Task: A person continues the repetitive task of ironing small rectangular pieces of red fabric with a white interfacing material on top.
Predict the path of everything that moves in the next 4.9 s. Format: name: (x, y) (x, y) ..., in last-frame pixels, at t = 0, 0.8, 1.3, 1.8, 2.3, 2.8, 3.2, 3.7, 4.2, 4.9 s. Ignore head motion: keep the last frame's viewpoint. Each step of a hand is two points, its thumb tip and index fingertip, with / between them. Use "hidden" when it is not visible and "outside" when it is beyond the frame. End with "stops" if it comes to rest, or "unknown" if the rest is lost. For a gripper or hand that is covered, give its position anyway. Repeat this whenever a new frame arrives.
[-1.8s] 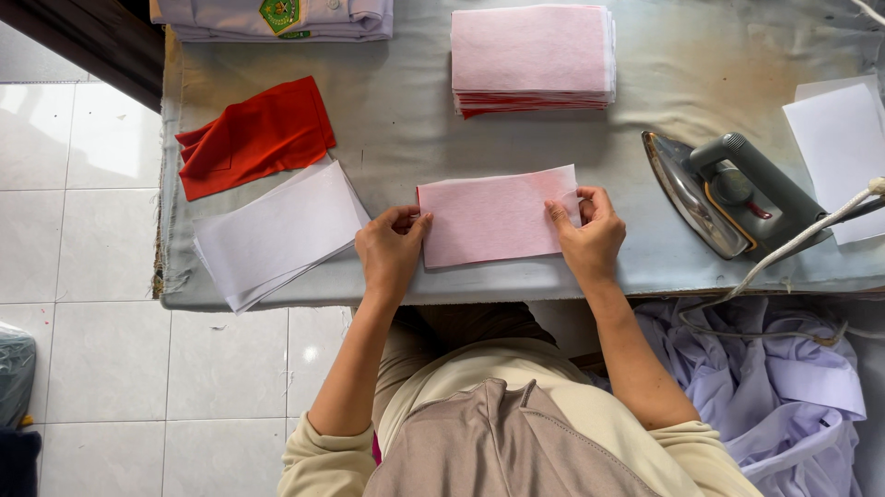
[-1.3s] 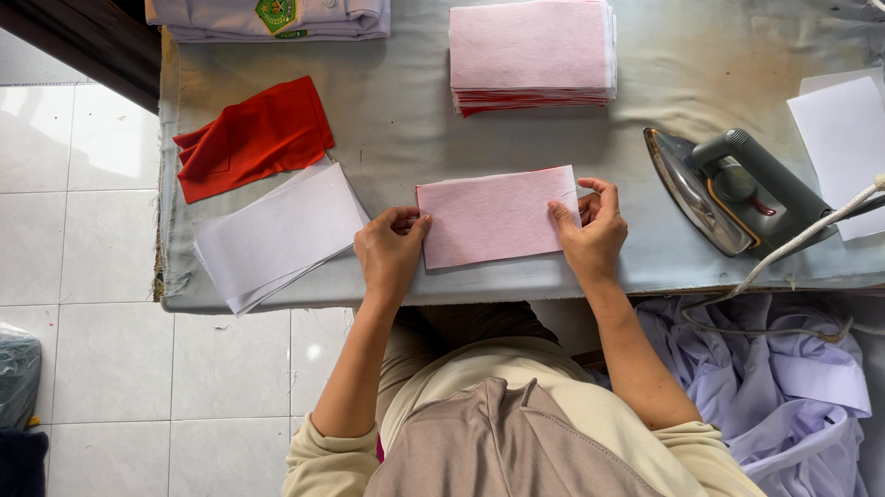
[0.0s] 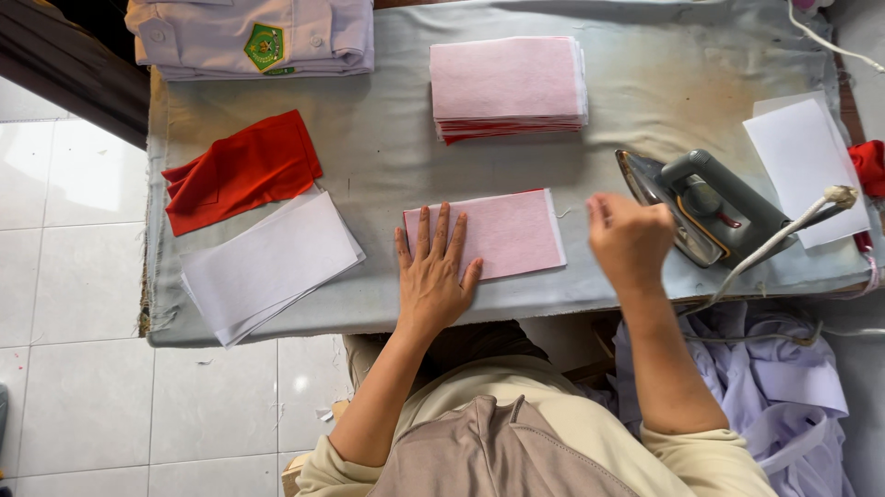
grey clothes iron: (702, 207) (702, 207) (705, 205) (599, 224) (547, 221) stops
left hand: (480, 263)/(463, 216) (480, 261)/(462, 215) (479, 262)/(460, 215) (478, 264)/(455, 217) (477, 261)/(449, 216) (475, 260)/(442, 216) (473, 260)/(439, 216) (462, 256)/(421, 218) (439, 244)/(403, 209) (438, 224)/(416, 207)
right hand: (590, 206)/(595, 206) (584, 362)/(597, 375) (661, 154)/(706, 168) (550, 175)/(592, 187) (501, 182)/(536, 193) (500, 181)/(535, 190) (495, 207)/(540, 180) (499, 199)/(549, 195) stops

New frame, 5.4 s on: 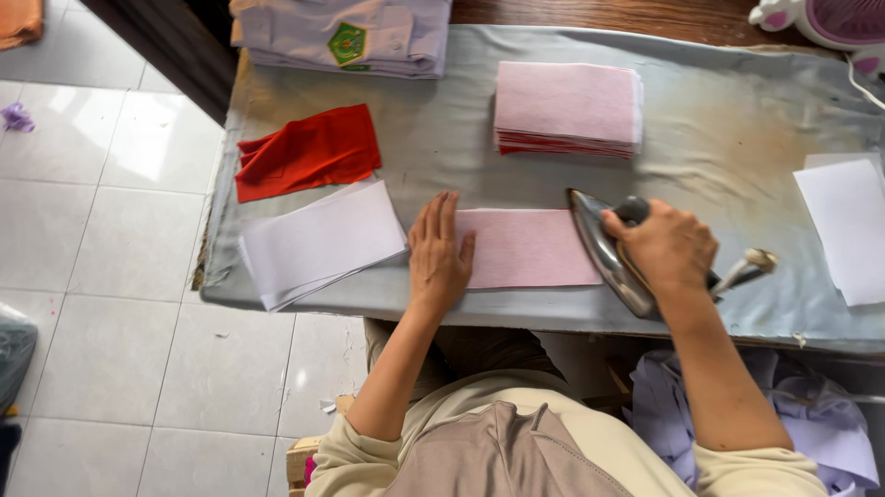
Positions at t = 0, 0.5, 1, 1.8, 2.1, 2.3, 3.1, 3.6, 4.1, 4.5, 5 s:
grey clothes iron: (636, 251) (562, 250) (561, 247) (570, 252) (617, 271) (563, 261) (522, 247) (524, 247) (520, 246) (522, 246) (585, 265)
left hand: (471, 233)/(454, 195) (477, 263)/(464, 224) (478, 261)/(462, 222) (477, 261)/(460, 224) (468, 271)/(452, 235) (467, 272)/(450, 235) (465, 271)/(450, 235) (465, 271)/(449, 236) (463, 271)/(449, 236) (463, 270)/(449, 237) (455, 283)/(459, 271)
right hand: (599, 214)/(643, 228) (520, 221)/(567, 227) (521, 218)/(569, 226) (528, 219)/(575, 229) (586, 233)/(628, 252) (522, 233)/(568, 243) (483, 220)/(529, 226) (505, 253)/(529, 223) (482, 217)/(529, 226) (483, 217)/(530, 226) (548, 233)/(594, 244)

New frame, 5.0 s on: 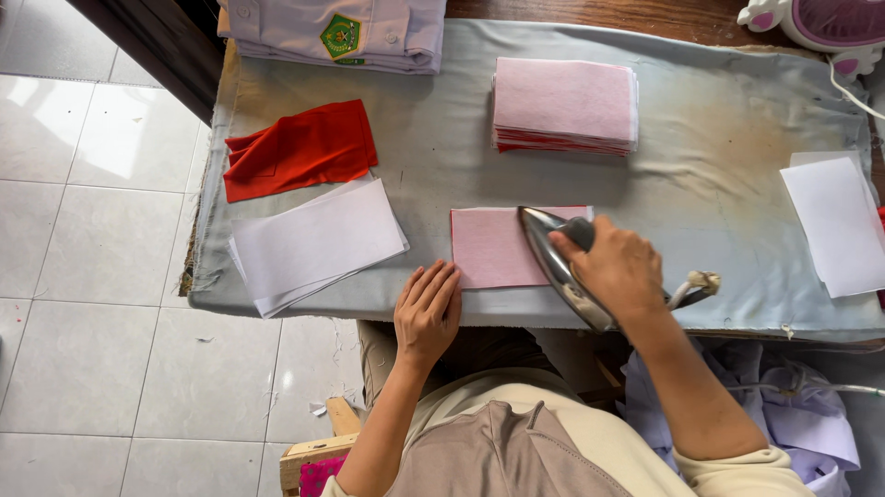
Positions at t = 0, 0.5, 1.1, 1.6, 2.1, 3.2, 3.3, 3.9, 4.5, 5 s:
grey clothes iron: (588, 265) (500, 248) (497, 244) (497, 250) (501, 262) (481, 278) (482, 276) (480, 271) (482, 275) (514, 318)
red fabric rectangle: (303, 149) (303, 149) (303, 149) (303, 149) (303, 149) (303, 149) (303, 149) (308, 158) (290, 338) (307, 360)
left hand: (457, 284)/(461, 272) (460, 283)/(455, 276) (463, 286)/(457, 276) (452, 288)/(454, 283) (439, 289)/(444, 285) (307, 201)/(299, 186) (269, 170)/(257, 155) (238, 192)/(248, 186) (287, 307)/(266, 302) (325, 345)/(302, 332)
right hand: (551, 233)/(595, 243) (461, 221)/(505, 225) (456, 217)/(498, 222) (456, 223)/(497, 226) (459, 232)/(501, 236) (432, 264)/(476, 264) (431, 262)/(475, 262) (428, 258)/(470, 258) (431, 262)/(473, 260) (465, 317)/(514, 309)

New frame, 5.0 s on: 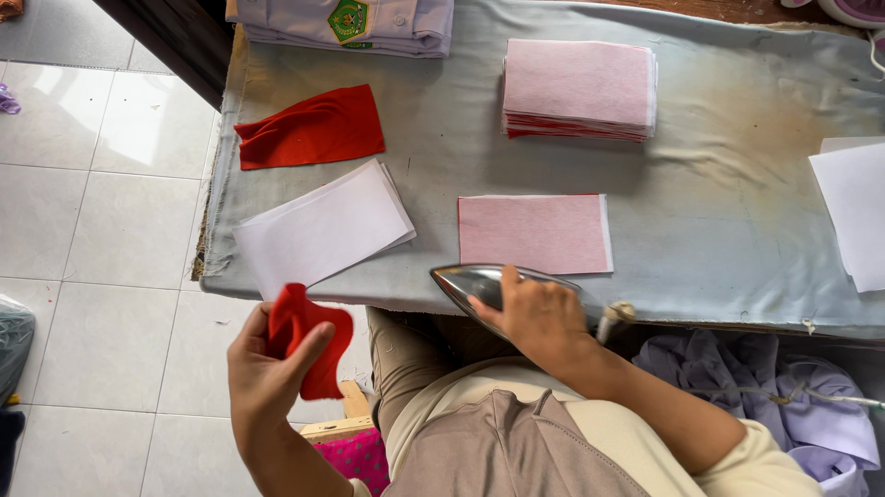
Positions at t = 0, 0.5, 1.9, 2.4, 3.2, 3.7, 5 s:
grey clothes iron: (517, 304) (541, 233) (752, 228) stops
red fabric rectangle: (308, 341) (327, 352) (538, 343) (529, 249) (589, 336) (538, 240) (533, 230)
left hand: (326, 327)/(305, 314) (318, 335)/(323, 323) (514, 328)/(521, 316) (481, 219)/(483, 217) (556, 311)/(579, 297) (489, 211)/(481, 214) (470, 233)/(457, 219)
right hand: (468, 302)/(518, 295) (494, 212)/(539, 211) (561, 357)/(564, 351) (593, 223)/(592, 236) (608, 332)/(617, 324) (589, 207)/(593, 212) (593, 245)/(609, 216)

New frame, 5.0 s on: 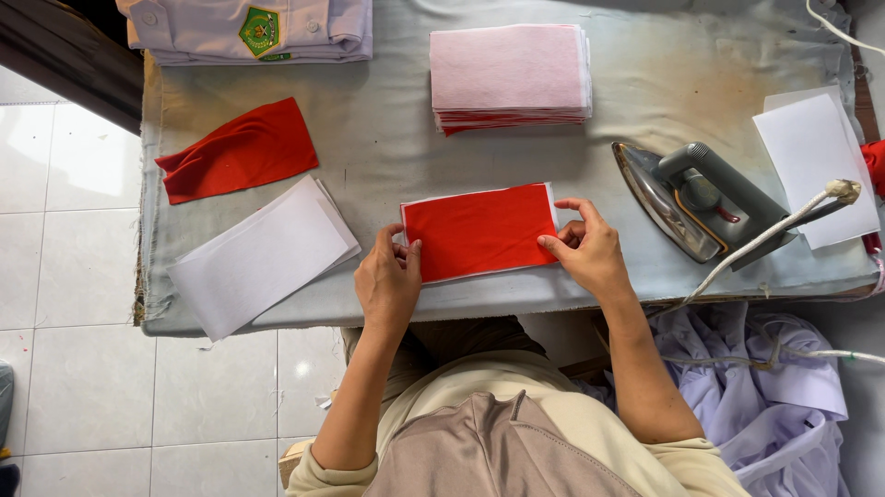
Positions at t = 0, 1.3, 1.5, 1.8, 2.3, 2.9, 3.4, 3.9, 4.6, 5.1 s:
red fabric rectangle: (480, 232) (456, 258) stops
white interfacing sheet: (259, 257) (259, 257) (259, 257) (259, 257) (255, 261) (453, 371) (490, 230) (487, 231) (502, 223) (510, 296)
left hand: (415, 243)/(401, 230) (433, 256)/(408, 218) (434, 258)/(405, 219) (435, 259)/(397, 221) (327, 253)/(323, 236) (478, 351)/(469, 304) (412, 214)/(408, 210) (424, 229)/(402, 217) (447, 276)/(449, 282) (487, 343)/(498, 328)
right hand: (543, 239)/(556, 207) (467, 275)/(466, 227) (468, 276)/(464, 228) (472, 273)/(472, 221) (479, 267)/(491, 212) (499, 348)/(504, 345) (540, 205)/(550, 213) (540, 207)/(556, 219) (565, 210)/(572, 213) (606, 283)/(532, 244)

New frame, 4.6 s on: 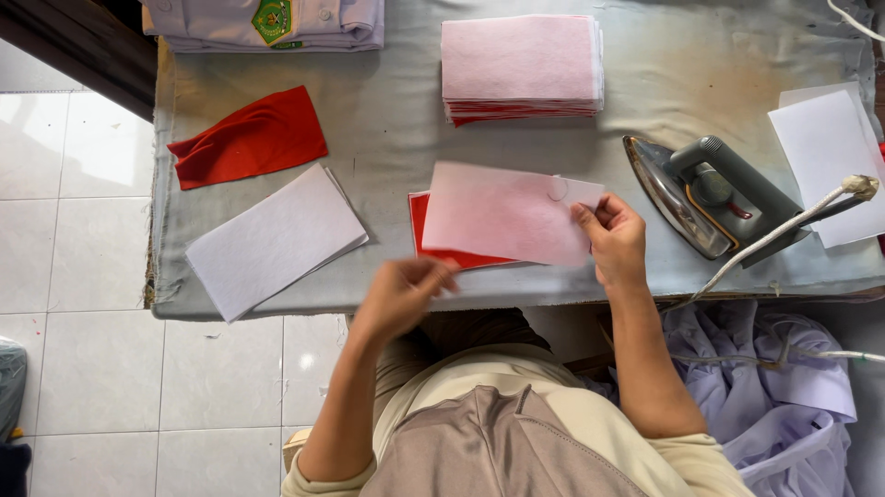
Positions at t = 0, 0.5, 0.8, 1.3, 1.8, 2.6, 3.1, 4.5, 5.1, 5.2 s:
grey clothes iron: (708, 197) (708, 197) (708, 197) (708, 197) (708, 197) (708, 197) (708, 197) (705, 200) (553, 216) (552, 217)
white interfacing sheet: (509, 214) (515, 285) (502, 293) (490, 221) stops
left hand: (452, 265)/(454, 272) (491, 332)/(502, 318) (468, 312)/(468, 306) (418, 218)/(394, 189) (414, 216)/(396, 195) (445, 238)/(444, 200) (443, 244)/(438, 200) (457, 256)/(438, 209) stops
right hand: (573, 202)/(579, 205) (612, 274)/(539, 235) (543, 286)/(545, 273) (548, 221)/(563, 210) (550, 225)/(566, 203) (553, 227)/(575, 200) (447, 249)/(453, 247) (660, 166)/(719, 181) (495, 204)/(547, 185) (495, 204)/(548, 185)

